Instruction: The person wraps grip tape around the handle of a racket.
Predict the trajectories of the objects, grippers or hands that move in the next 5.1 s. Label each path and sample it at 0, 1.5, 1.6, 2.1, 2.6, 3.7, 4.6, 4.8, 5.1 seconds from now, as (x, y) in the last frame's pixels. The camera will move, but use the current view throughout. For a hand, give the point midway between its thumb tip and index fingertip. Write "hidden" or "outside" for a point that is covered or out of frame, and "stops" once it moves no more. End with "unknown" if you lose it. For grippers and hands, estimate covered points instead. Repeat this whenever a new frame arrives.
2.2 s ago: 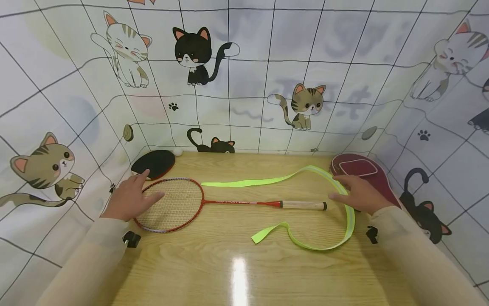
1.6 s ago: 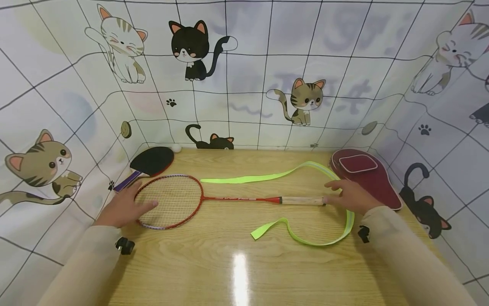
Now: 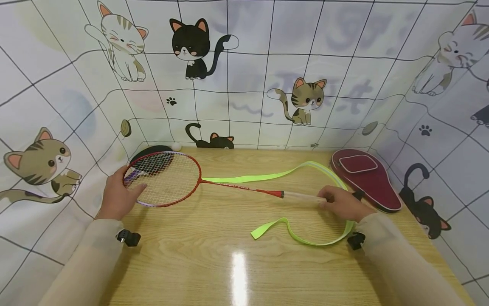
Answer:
red badminton racket: (226, 184) (220, 168) (220, 167) (217, 162) (206, 161) (197, 162) (200, 163) stops
left hand: (138, 175) (140, 157) (138, 154) (151, 157) (210, 172) (237, 187) stops
right hand: (321, 202) (300, 206) (299, 207) (288, 207) (276, 209) (268, 214) (271, 210) (275, 196) (278, 183)

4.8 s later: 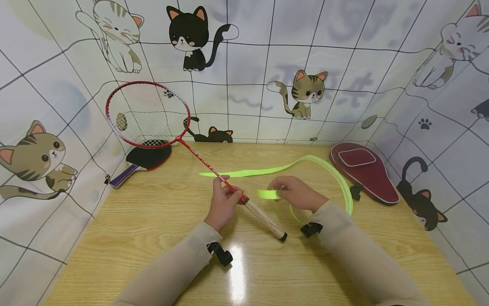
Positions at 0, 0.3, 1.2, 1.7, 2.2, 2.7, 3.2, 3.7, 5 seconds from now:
right hand: (275, 191) (279, 178) (254, 184) (252, 184) (251, 187) (250, 191) (250, 193) (250, 193) (248, 196)

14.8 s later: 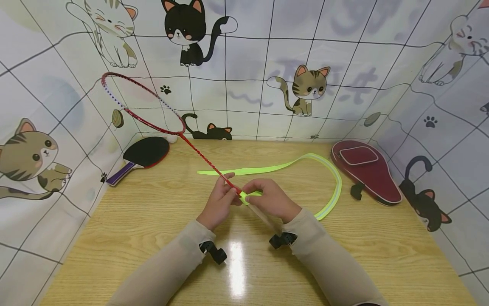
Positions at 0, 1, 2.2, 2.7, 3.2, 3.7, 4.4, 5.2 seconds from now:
neon yellow grip tape: (333, 170) (334, 173) (335, 175) (334, 176) (334, 176) (337, 178) stops
right hand: (246, 195) (244, 195) (244, 193) (246, 191) (254, 191) (256, 190) (248, 195) (245, 195)

